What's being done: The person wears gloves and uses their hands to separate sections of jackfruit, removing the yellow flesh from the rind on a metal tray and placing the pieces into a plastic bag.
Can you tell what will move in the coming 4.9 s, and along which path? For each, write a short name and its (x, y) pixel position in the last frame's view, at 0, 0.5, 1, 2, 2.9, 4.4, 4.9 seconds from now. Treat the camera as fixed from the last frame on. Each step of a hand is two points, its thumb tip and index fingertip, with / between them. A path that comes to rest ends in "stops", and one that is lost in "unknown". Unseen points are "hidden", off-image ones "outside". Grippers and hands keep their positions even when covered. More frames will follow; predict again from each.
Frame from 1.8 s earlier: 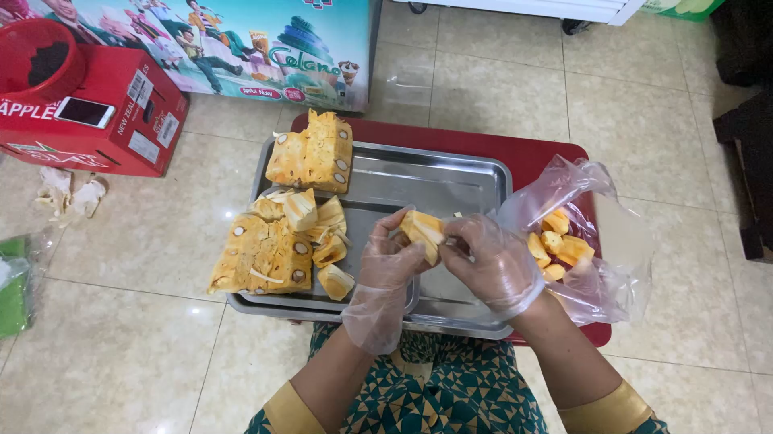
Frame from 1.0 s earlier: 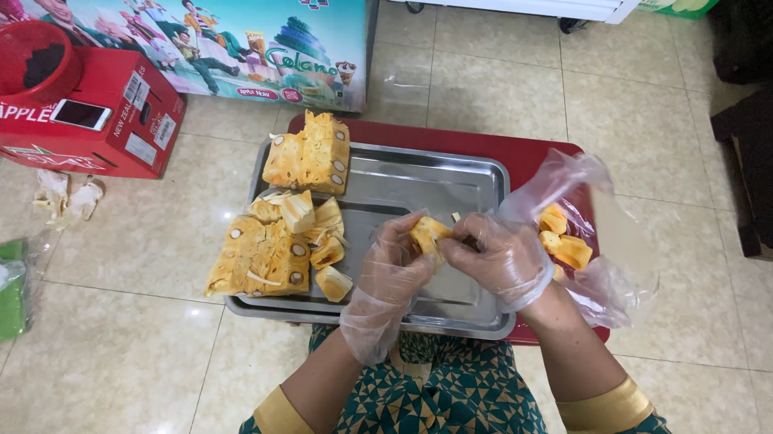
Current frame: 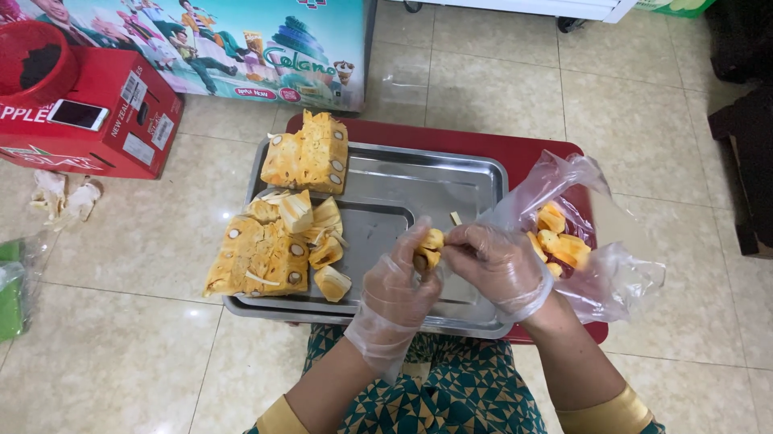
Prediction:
yellow jackfruit piece with white fibers: (430, 246) (430, 243) (398, 228) (416, 236) (430, 242) (427, 237) (426, 234)
left hand: (429, 270)/(424, 222) (434, 262)/(420, 221) (393, 240)/(379, 209) (427, 260)/(402, 212) (427, 262)/(417, 220) (430, 262)/(414, 215) (439, 257)/(410, 214)
right hand: (442, 247)/(445, 244) (448, 244)/(443, 244) (469, 239)/(468, 238) (429, 236)/(428, 238) (442, 238)/(442, 242) (445, 233)/(443, 238) (453, 235)/(455, 233)

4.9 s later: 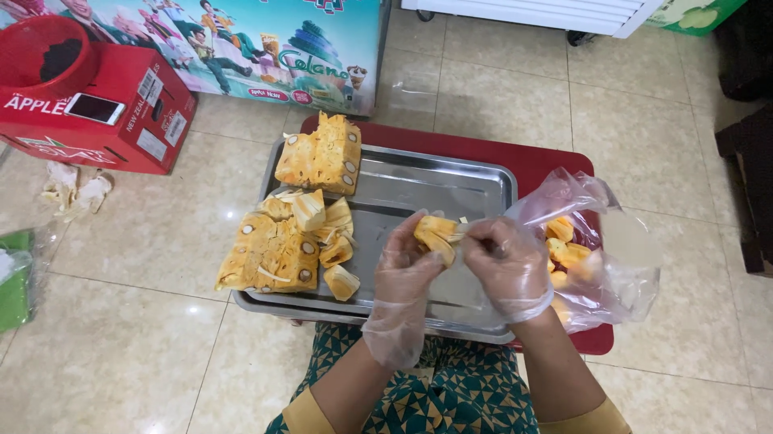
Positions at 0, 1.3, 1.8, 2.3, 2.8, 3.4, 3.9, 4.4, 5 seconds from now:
yellow jackfruit piece with white fibers: (436, 236) (421, 233) (421, 235) (427, 238) (426, 237) (418, 234) (427, 242) (429, 234) (402, 231)
left hand: (449, 259)/(421, 216) (416, 248)/(402, 209) (419, 248)/(402, 211) (426, 253)/(408, 215) (426, 242)/(411, 214) (412, 222)/(402, 211) (425, 235)/(410, 221) (443, 259)/(420, 209) (392, 240)/(387, 206)
right hand: (463, 238)/(465, 236) (449, 242)/(440, 216) (443, 240)/(440, 217) (449, 246)/(445, 218) (448, 258)/(444, 227) (440, 252)/(440, 240) (442, 254)/(444, 251) (464, 259)/(464, 248) (449, 253)/(456, 248)

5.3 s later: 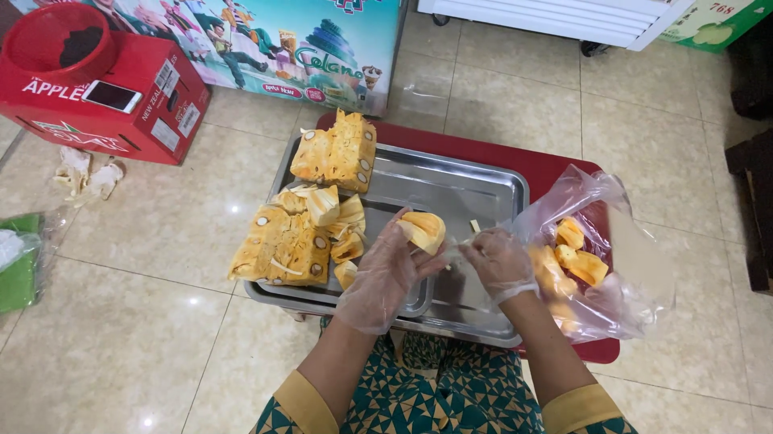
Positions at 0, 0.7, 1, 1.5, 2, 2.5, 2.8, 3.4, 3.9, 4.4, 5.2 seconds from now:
yellow jackfruit piece with white fibers: (423, 230) (461, 237) (442, 244) (429, 243) (436, 248) (438, 249) (438, 249) (443, 258) (445, 259) (441, 254) (457, 249)
left hand: (405, 228)/(407, 207) (435, 235)/(423, 213) (427, 233)/(432, 225) (424, 231)/(418, 216) (423, 234)/(425, 222) (427, 235)/(430, 225) (427, 233)/(426, 231) (437, 237)/(426, 243) (437, 240)/(430, 245) (439, 243)/(431, 231) (437, 252)/(444, 229)
right hand: (460, 248)/(473, 250) (474, 248)/(463, 225) (467, 251)/(452, 239) (453, 256)/(455, 240) (455, 257)/(457, 254) (461, 262)/(454, 255) (460, 263)/(454, 254) (461, 268)/(469, 267) (470, 270)/(478, 270) (461, 263)/(460, 248) (474, 263)/(473, 251)

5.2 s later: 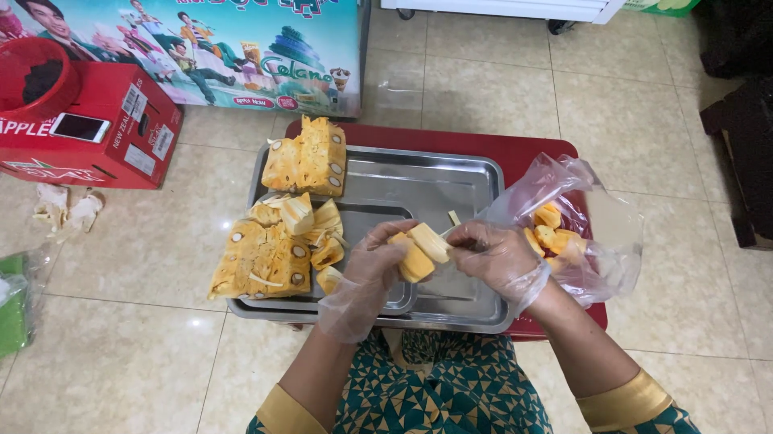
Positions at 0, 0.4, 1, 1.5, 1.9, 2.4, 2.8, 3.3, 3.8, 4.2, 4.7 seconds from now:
yellow jackfruit pod: (411, 258) (402, 272) (398, 269) (403, 270) (410, 281) (413, 280) (425, 287) (421, 282) stops
left hand: (407, 247)/(414, 224) (400, 250)/(407, 228) (397, 238)/(406, 230) (398, 236)/(403, 228) (418, 249)/(417, 235) (421, 247)/(422, 235) (438, 248)/(430, 231) (428, 248)/(421, 231) stops
right hand: (447, 254)/(445, 242) (458, 250)/(458, 238) (442, 257)/(441, 242) (441, 252)/(442, 237) (442, 256)/(441, 251) (445, 250)/(449, 247) (452, 245)/(452, 229) (462, 237)/(467, 235) (459, 242)/(465, 239) (452, 246)/(454, 237) (444, 256)/(446, 248)

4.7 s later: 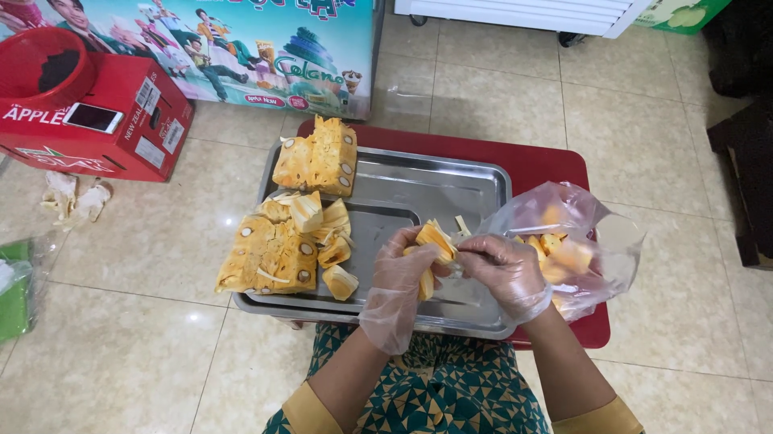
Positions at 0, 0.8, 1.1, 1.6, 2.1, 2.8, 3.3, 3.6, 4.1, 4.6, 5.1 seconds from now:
yellow jackfruit piece with white fibers: (436, 241) (435, 244) (439, 243) (433, 242) (435, 241) (433, 238) (441, 245) (440, 249) (433, 251) (422, 247) (428, 257)
pale jackfruit fiber strips: hidden hidden hidden hidden hidden (457, 247) (466, 240) (476, 236) hidden hidden hidden
left hand: (437, 248)/(429, 231) (448, 259)/(429, 232) (450, 257)/(434, 233) (443, 251)/(429, 230) (444, 252)/(430, 231) (450, 256)/(435, 231) (448, 257)/(436, 229) (453, 261)/(443, 237) (442, 268)/(429, 215) (426, 259)/(422, 227) (419, 262)/(430, 222)
right hand: (452, 257)/(455, 249) (457, 261)/(457, 256) (458, 256)/(461, 245) (457, 262)/(455, 251) (460, 262)/(456, 252) (468, 247)/(471, 242) (466, 257)/(461, 231) (473, 250)/(470, 238) (464, 253)/(464, 250) (453, 243)/(458, 246) (433, 264)/(430, 243)

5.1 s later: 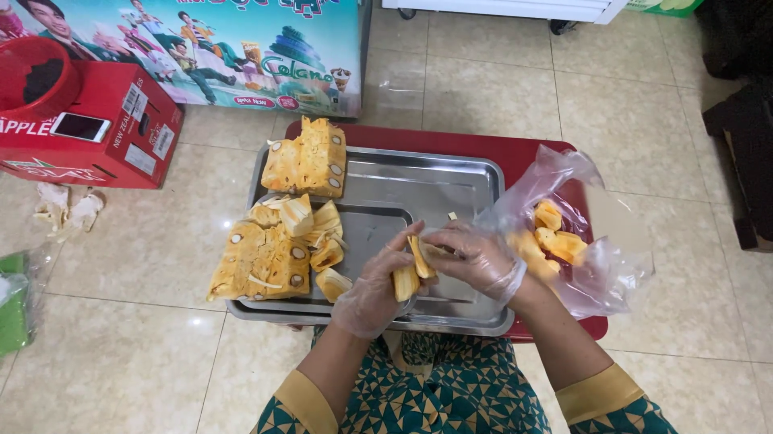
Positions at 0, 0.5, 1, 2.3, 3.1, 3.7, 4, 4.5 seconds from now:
yellow jackfruit piece with white fibers: (420, 257) (423, 267) (426, 273) (421, 275) (393, 270) (398, 273) (408, 260) (427, 250)
yellow jackfruit pod: (405, 282) (407, 288) (409, 293) (399, 291) (372, 290) (379, 292) (398, 282) (419, 271)
left hand: (410, 262)/(420, 221) (418, 261)/(429, 232) (424, 270)/(432, 242) (415, 277)/(424, 242) (388, 273)/(390, 238) (393, 276)/(396, 243) (408, 262)/(398, 232) (428, 250)/(409, 223)
right hand: (425, 264)/(422, 242) (432, 282)/(420, 253) (429, 280)/(424, 260) (432, 267)/(428, 259) (448, 243)/(442, 219) (448, 251)/(449, 211) (436, 256)/(440, 217) (438, 272)/(452, 221)

